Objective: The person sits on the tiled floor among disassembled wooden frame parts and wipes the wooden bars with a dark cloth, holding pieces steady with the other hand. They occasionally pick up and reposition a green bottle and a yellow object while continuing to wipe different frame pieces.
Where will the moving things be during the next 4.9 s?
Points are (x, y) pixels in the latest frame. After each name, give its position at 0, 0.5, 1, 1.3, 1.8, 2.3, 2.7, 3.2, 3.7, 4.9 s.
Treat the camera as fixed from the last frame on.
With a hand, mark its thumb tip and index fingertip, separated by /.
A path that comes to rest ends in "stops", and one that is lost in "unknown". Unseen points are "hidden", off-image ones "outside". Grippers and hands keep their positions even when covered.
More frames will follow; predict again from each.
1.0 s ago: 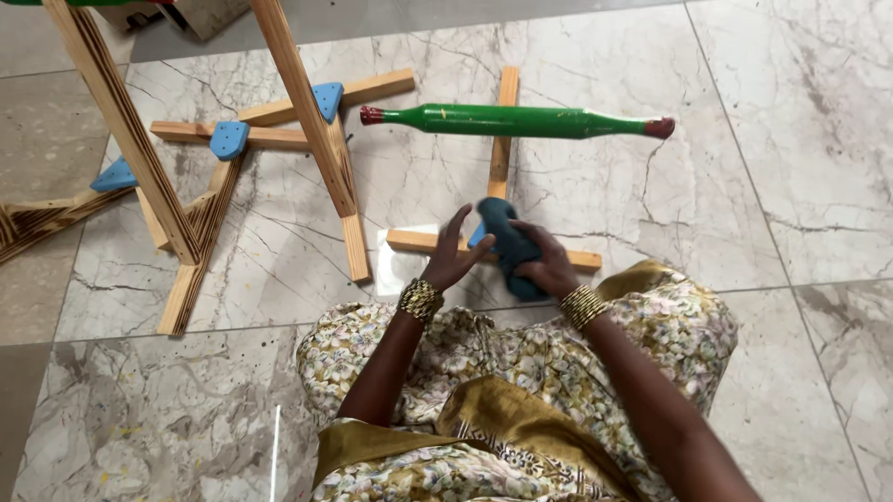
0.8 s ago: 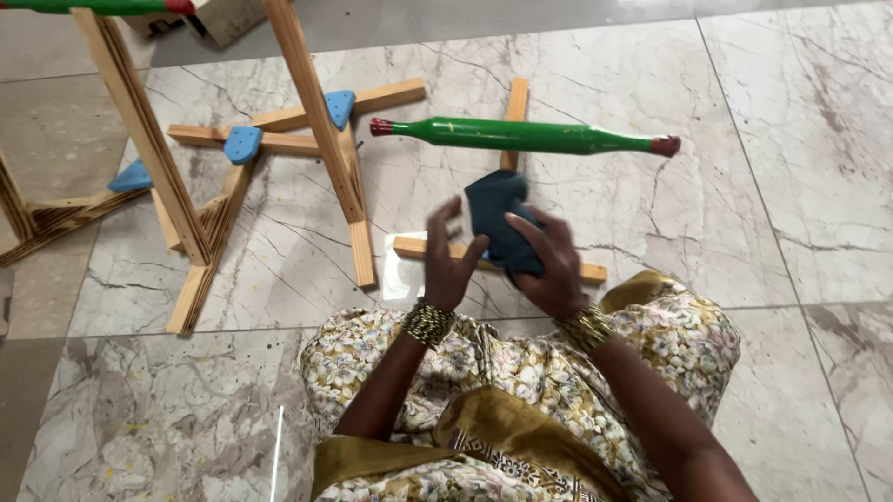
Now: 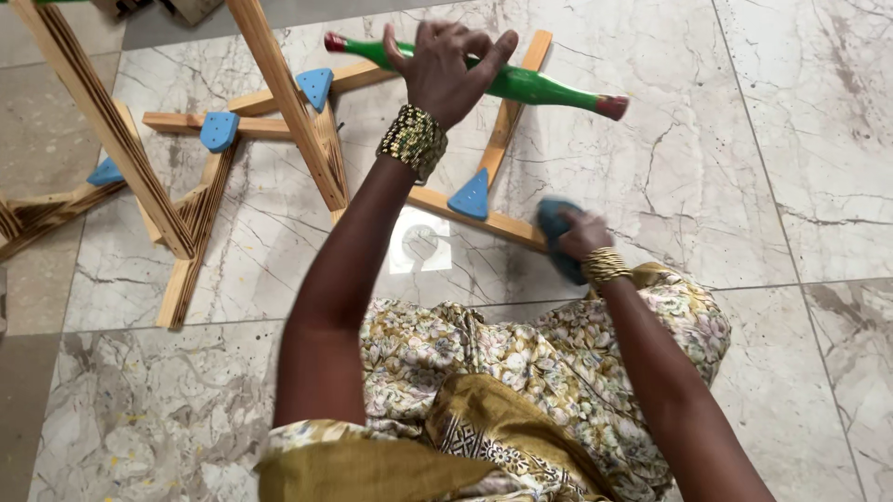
dark teal cloth: (561, 237) (466, 275) (483, 115) (450, 103) (568, 227) (589, 210) (573, 213) (567, 236) (471, 183) (393, 262)
wooden walker frame with green handle: (505, 123) (482, 103) (459, 142) (510, 185) (494, 151) (461, 136) (469, 148) (491, 159) stops
left hand: (513, 47)/(489, 65) (442, 104)/(362, 21) (424, 121)/(401, 64) (418, 108)/(399, 76) (396, 119)/(365, 66) (358, 121)/(321, 68) (348, 121)/(319, 76) (355, 120)/(347, 142) (368, 121)/(347, 112) (382, 127)/(357, 91)
right hand: (565, 236)/(558, 210) (459, 290)/(454, 246) (478, 168)/(503, 104) (442, 147)/(465, 86) (554, 245)/(590, 214) (573, 238)/(581, 191) (556, 239)/(574, 192) (537, 263)/(562, 229) (462, 194)/(455, 172) (388, 290)/(370, 277)

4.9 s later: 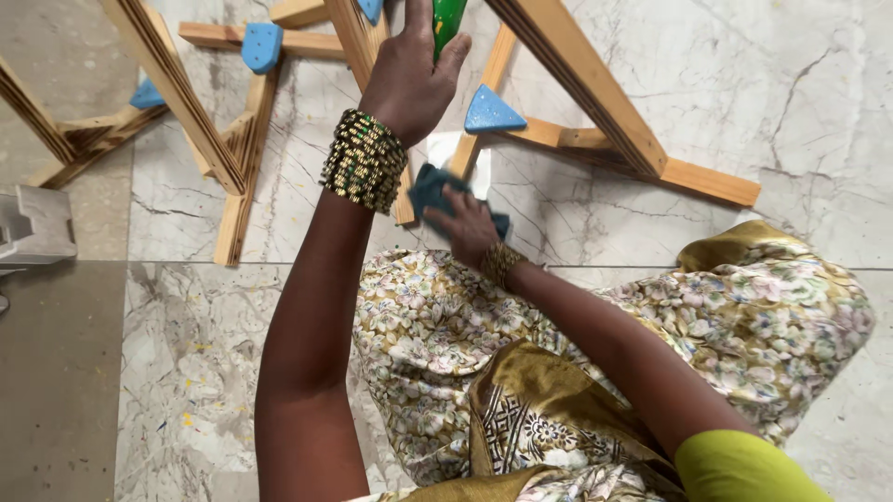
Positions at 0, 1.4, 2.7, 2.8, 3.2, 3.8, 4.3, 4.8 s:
dark teal cloth: (449, 202) (618, 143) (656, 170) (657, 170) (637, 137) (698, 195) (685, 200) hidden
wooden walker frame with green handle: (583, 86) (559, 77) (564, 78) (566, 79) (557, 57) (578, 95) (577, 87) (582, 121)
left hand: (461, 43)/outside (441, 45)/outside (433, 32)/outside (438, 27)/outside (439, 14)/outside (437, 27)/(412, 1) (454, 13)/outside (451, 29)/outside
right hand: (443, 233)/(425, 217) (602, 175)/(635, 119) (644, 197)/(672, 165) (653, 196)/(675, 162) (612, 142)/(631, 96) (629, 220)/(680, 136) (664, 180)/(703, 126) unknown

